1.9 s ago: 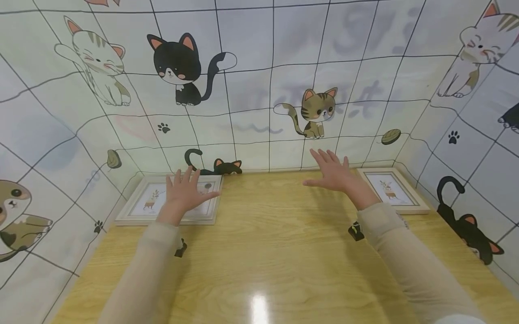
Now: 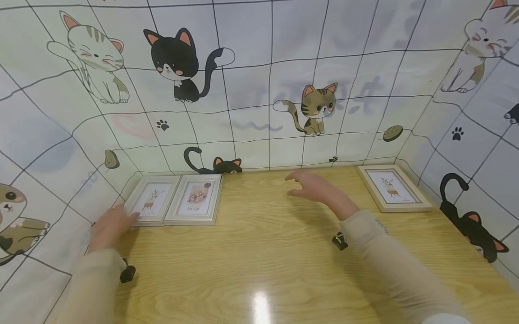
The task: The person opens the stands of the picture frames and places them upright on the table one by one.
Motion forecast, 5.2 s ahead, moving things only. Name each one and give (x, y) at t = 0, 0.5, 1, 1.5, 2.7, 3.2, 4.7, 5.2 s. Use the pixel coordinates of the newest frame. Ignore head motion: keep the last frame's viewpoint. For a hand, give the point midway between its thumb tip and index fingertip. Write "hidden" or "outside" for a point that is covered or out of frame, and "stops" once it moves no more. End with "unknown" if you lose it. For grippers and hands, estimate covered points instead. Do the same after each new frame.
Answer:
white picture frame with potted plant print: (151, 200) (150, 200) (152, 201) (152, 201) (142, 192) (154, 177) (215, 167) (231, 168)
left hand: (131, 215) (127, 216) (123, 224) (120, 223) (105, 192) (116, 179) (183, 171) (201, 172)
right hand: (290, 186) (288, 188) (289, 189) (290, 190) (290, 192) (287, 192) (271, 186) (265, 181)

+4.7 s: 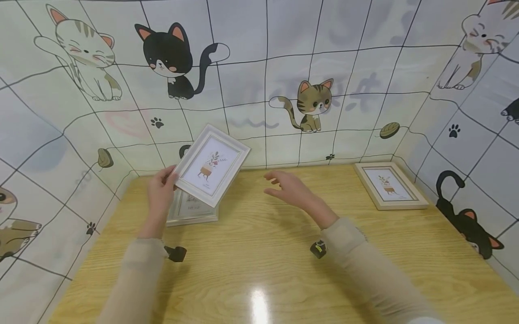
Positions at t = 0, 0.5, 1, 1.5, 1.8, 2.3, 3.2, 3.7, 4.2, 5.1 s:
white picture frame with potted plant print: (210, 166) (227, 167) (235, 169) (238, 169) (239, 171) (241, 166) (246, 170) (243, 170) (238, 171) (238, 171)
left hand: (178, 169) (196, 171) (205, 172) (209, 175) (211, 176) (216, 175) (252, 170) (256, 169) (250, 173) (245, 176)
right hand: (267, 184) (261, 180) (257, 181) (260, 179) (260, 179) (260, 175) (258, 180) (257, 182) (254, 188) (249, 192)

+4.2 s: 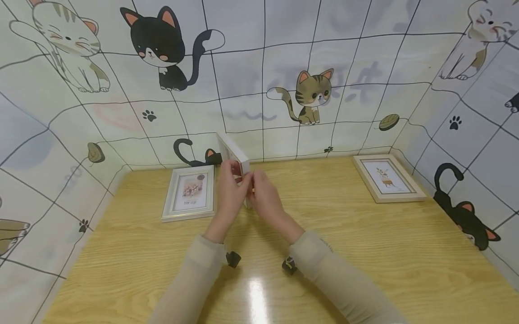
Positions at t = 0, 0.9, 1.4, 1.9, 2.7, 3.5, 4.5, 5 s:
white picture frame with potted plant print: (235, 167) (235, 166) (237, 168) (238, 167) (241, 166) (245, 166) (255, 166) (254, 166)
right hand: (251, 183) (246, 187) (255, 180) (252, 172) (249, 167) (252, 168) (260, 168) (268, 168)

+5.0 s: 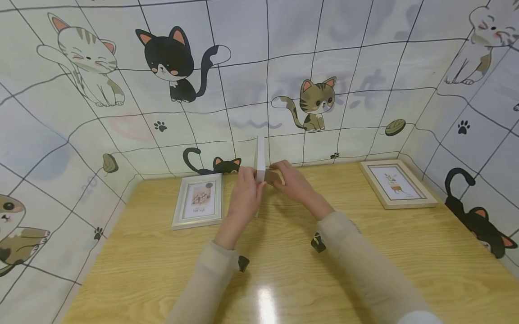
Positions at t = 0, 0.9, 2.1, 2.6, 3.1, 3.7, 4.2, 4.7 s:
white picture frame with potted plant print: (260, 173) (253, 179) (249, 179) (248, 180) (249, 180) (249, 181) (253, 182) (258, 180)
left hand: (263, 178) (271, 177) (265, 180) (262, 178) (237, 169) (234, 172) (238, 181) (240, 188)
right hand: (274, 174) (281, 172) (285, 177) (286, 178) (287, 180) (289, 181) (292, 182) (302, 181)

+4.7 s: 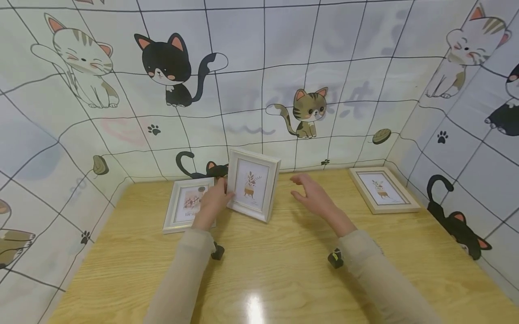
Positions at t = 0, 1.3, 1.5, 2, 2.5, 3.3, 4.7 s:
left hand: (234, 192) (244, 195) (244, 195) (244, 196) (240, 194) (246, 198) (247, 204)
right hand: (295, 185) (314, 187) (326, 186) (353, 187) (364, 190) (371, 193) unknown

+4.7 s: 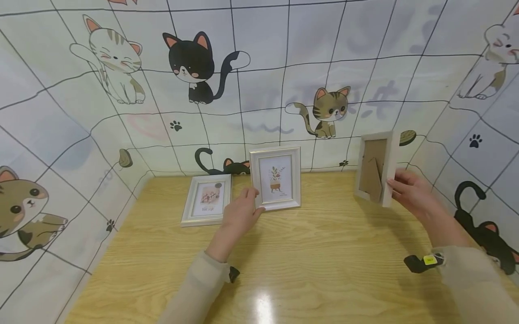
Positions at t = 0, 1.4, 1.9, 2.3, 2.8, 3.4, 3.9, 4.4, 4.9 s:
left hand: (264, 202) (276, 208) (289, 212) (304, 213) (323, 209) (334, 205) (338, 207) stops

